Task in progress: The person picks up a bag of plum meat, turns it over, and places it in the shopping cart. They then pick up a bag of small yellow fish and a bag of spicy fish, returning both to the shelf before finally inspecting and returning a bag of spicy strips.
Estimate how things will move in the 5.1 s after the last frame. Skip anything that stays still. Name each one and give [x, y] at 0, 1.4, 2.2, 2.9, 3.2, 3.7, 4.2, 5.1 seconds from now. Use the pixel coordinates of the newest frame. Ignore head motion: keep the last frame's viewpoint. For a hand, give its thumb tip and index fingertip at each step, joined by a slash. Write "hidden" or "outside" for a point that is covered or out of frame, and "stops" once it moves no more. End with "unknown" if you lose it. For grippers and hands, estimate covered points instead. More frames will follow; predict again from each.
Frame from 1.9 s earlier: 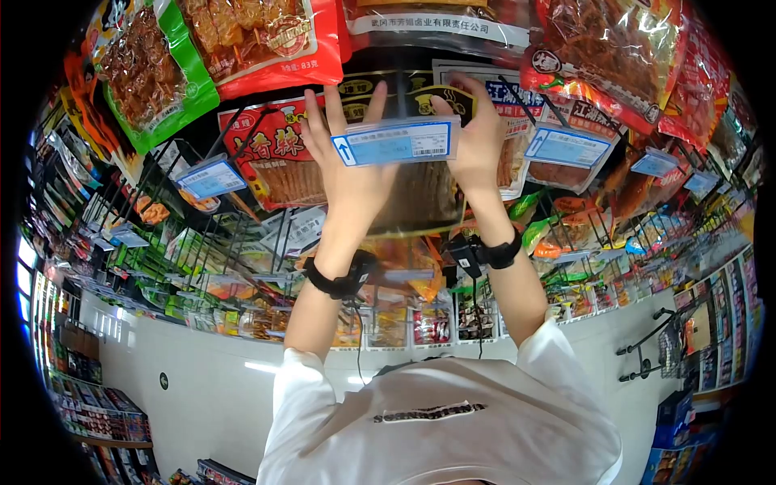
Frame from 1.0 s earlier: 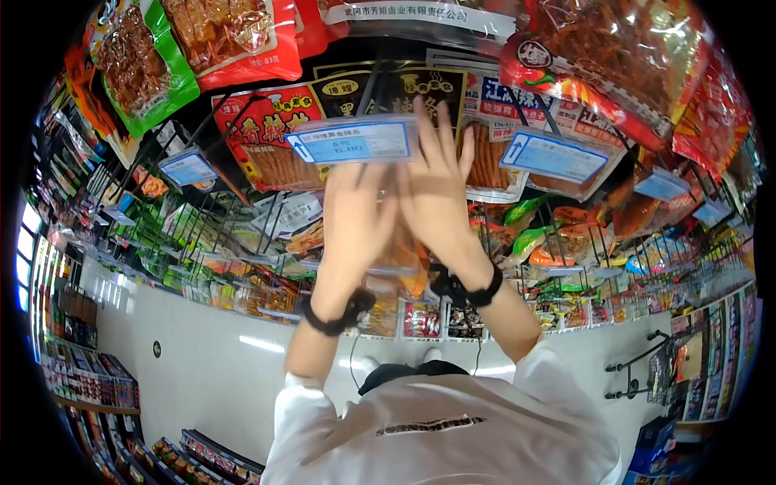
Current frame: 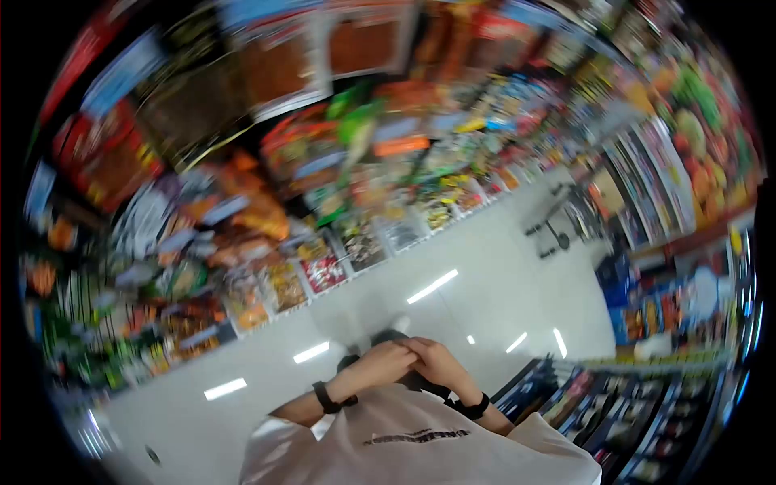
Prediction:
red bag of spicy strips: hidden [598, 201] [598, 201] [598, 201] [598, 201] [598, 201] [598, 202] [616, 189]
left hand: [408, 368]/[409, 361] [608, 255]/[609, 255] [619, 214]/[618, 215] [609, 188]/[607, 189] [609, 191]/[607, 193] [604, 199]/[601, 200] [600, 202]/[594, 204] [621, 186]/[617, 187]
right hand: [409, 360]/[401, 342] [634, 302]/[633, 301] [631, 225]/[629, 225] [617, 199]/[615, 199] [619, 202]/[617, 202] [604, 214]/[604, 218] [600, 209]/[598, 211] [626, 201]/[623, 199]

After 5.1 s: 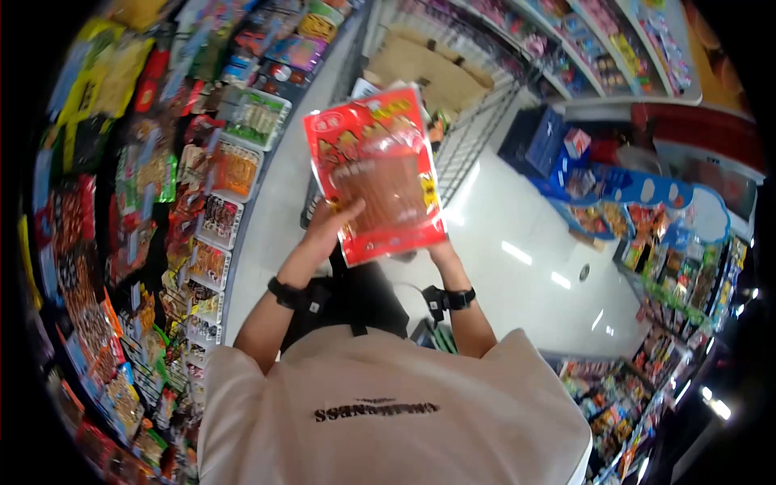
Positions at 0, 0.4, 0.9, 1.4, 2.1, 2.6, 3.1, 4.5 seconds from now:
red bag of spicy strips: [375, 175] [263, 319] [218, 427] [237, 480] outside outside outside outside
left hand: [361, 201]/[360, 188] [258, 376]/[248, 357] [240, 470]/[232, 459] outside outside outside outside outside
right hand: [414, 217]/[414, 193] [289, 356]/[275, 323] [223, 451]/[220, 443] [227, 482]/[230, 478] outside outside outside outside

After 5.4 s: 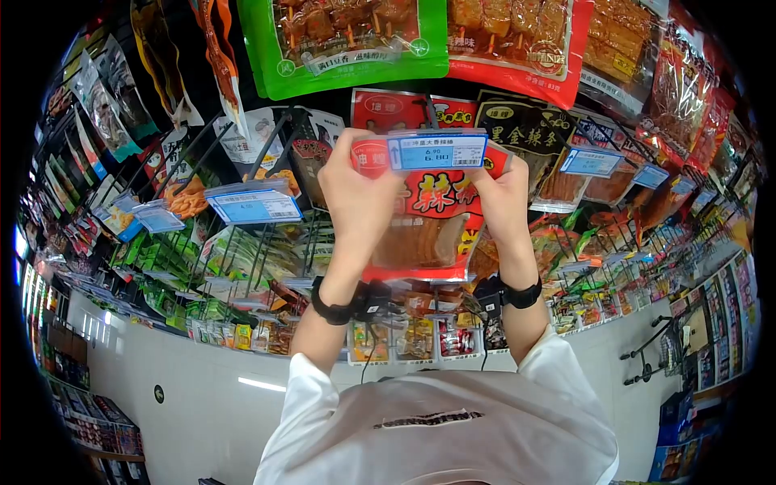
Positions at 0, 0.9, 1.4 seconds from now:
red bag of spicy strips: [424, 206] [429, 199] [429, 180]
left hand: [399, 159]/[380, 144] [404, 142]/[395, 106] [428, 131]/[423, 110]
right hand: [463, 155]/[455, 144] [459, 140]/[450, 130] [454, 127]/[450, 119]

